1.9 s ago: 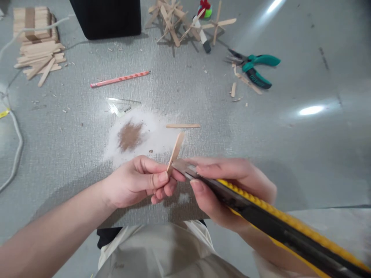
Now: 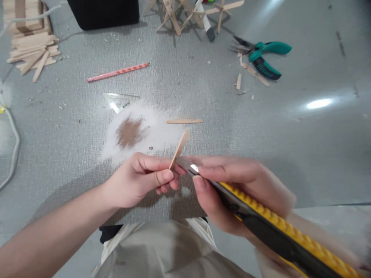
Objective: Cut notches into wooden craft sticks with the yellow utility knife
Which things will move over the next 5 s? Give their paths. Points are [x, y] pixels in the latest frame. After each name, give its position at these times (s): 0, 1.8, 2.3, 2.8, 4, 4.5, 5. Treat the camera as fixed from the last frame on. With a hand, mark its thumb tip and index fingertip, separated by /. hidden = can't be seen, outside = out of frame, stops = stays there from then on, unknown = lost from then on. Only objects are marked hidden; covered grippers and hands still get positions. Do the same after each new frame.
yellow utility knife: [265, 221] hidden hidden [291, 175] [249, 157] [233, 171] [339, 180]
notched wooden craft stick: [179, 152] [184, 153] [176, 144] [168, 142] hidden [166, 144] [170, 141]
left hand: [182, 175]/[185, 183] [173, 167]/[179, 162] [169, 165]/[179, 156] [165, 159]/[164, 165] [96, 151]/[109, 136] [131, 153]/[134, 130] [160, 153]/[159, 156]

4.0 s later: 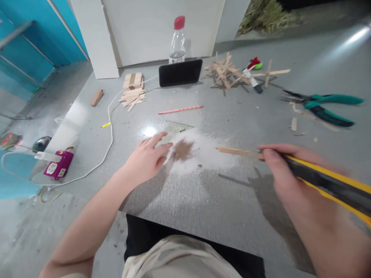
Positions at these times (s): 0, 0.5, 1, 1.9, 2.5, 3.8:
yellow utility knife: [322, 181] [303, 193] outside [333, 199] [333, 206] [279, 165]
notched wooden craft stick: hidden [227, 158] [232, 156] [252, 180] [257, 185] [203, 167]
left hand: [162, 154]/[172, 146] [196, 159]/[199, 144] [223, 163]/[219, 167] [246, 184]/[234, 187] [248, 189]/[236, 191] [197, 157]/[197, 165]
right hand: [268, 152]/[261, 151] [251, 155]/[244, 156] [324, 159]/[284, 148] [292, 200]/[292, 191] [284, 204]/[292, 197] [224, 168]/[219, 160]

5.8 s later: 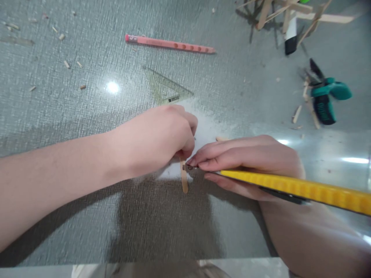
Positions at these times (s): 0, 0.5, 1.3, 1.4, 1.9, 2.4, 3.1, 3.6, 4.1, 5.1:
yellow utility knife: [284, 186] [281, 195] [285, 184] [287, 189] [278, 204] [276, 205] [276, 208] [266, 217] [290, 192] [283, 202]
notched wooden craft stick: [184, 171] [184, 172] [190, 166] [193, 166] [193, 164] [193, 164] [193, 164] [192, 162] [193, 166] [194, 165]
left hand: [174, 146]/[179, 164] [173, 146]/[178, 163] [176, 145]/[179, 158] [177, 145]/[178, 159] [176, 145]/[175, 159] [176, 145]/[176, 159] [173, 145]/[173, 160] [178, 145]/[169, 161] [176, 146]/[177, 162] [176, 145]/[177, 161]
right hand: [204, 173]/[201, 177] [199, 172]/[195, 174] [213, 161]/[211, 167] [213, 162]/[213, 169] [211, 166]/[207, 169] [208, 167]/[203, 167] [207, 170]/[203, 169] [205, 169]/[204, 168] [210, 167]/[207, 169] [207, 169]/[203, 173]

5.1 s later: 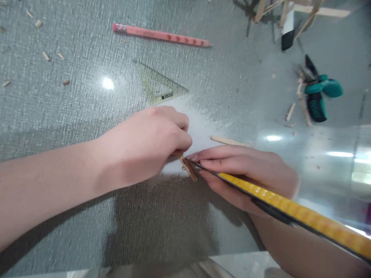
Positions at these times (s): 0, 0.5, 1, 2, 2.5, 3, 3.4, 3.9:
yellow utility knife: [275, 205] [271, 210] [321, 210] hidden hidden hidden hidden hidden
notched wooden craft stick: [187, 166] [187, 166] [194, 163] [239, 178] hidden hidden hidden hidden
left hand: [169, 145]/[171, 162] [169, 145]/[170, 162] [186, 147]/[181, 154] [231, 183]/[210, 186] unknown

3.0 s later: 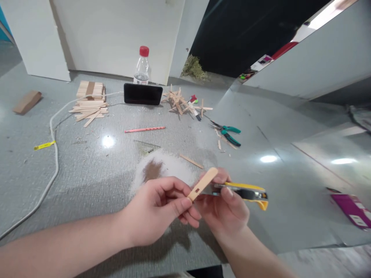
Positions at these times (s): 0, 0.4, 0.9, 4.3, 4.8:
yellow utility knife: [239, 192] [236, 192] [242, 196] hidden [243, 201]
notched wooden craft stick: [201, 185] [203, 190] [207, 192] [217, 207] [218, 211]
left hand: [206, 198]/[193, 204] [205, 200]/[194, 206] [208, 202]/[195, 210] [199, 207]/[195, 223] [199, 208]/[196, 224]
right hand: [223, 190]/[219, 184] [224, 193]/[220, 187] [222, 199]/[221, 192] unknown

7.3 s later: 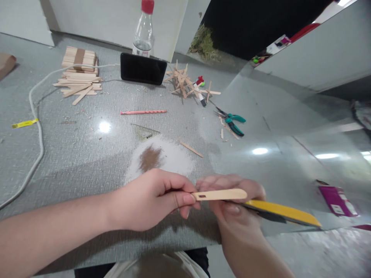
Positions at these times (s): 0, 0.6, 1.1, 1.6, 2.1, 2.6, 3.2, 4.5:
yellow utility knife: [272, 211] [236, 182] [255, 188] [281, 212] [274, 226] [279, 220] [274, 242] [272, 230]
notched wooden craft stick: [216, 195] [204, 183] [189, 178] [182, 175] [191, 188] [194, 182] [189, 182] [189, 181]
left hand: [196, 196]/[197, 215] [200, 192]/[188, 206] [184, 201]/[169, 200] [178, 200]/[164, 202] [197, 198]/[165, 209] [183, 192]/[181, 188] [175, 182]/[177, 183] [175, 172]/[159, 185]
right hand: [227, 209]/[230, 202] [226, 190]/[220, 186] [235, 188]/[230, 181] [229, 186]/[229, 183] [194, 185]/[197, 187] [205, 176]/[206, 176] [200, 184]/[197, 186] [208, 178]/[206, 179]

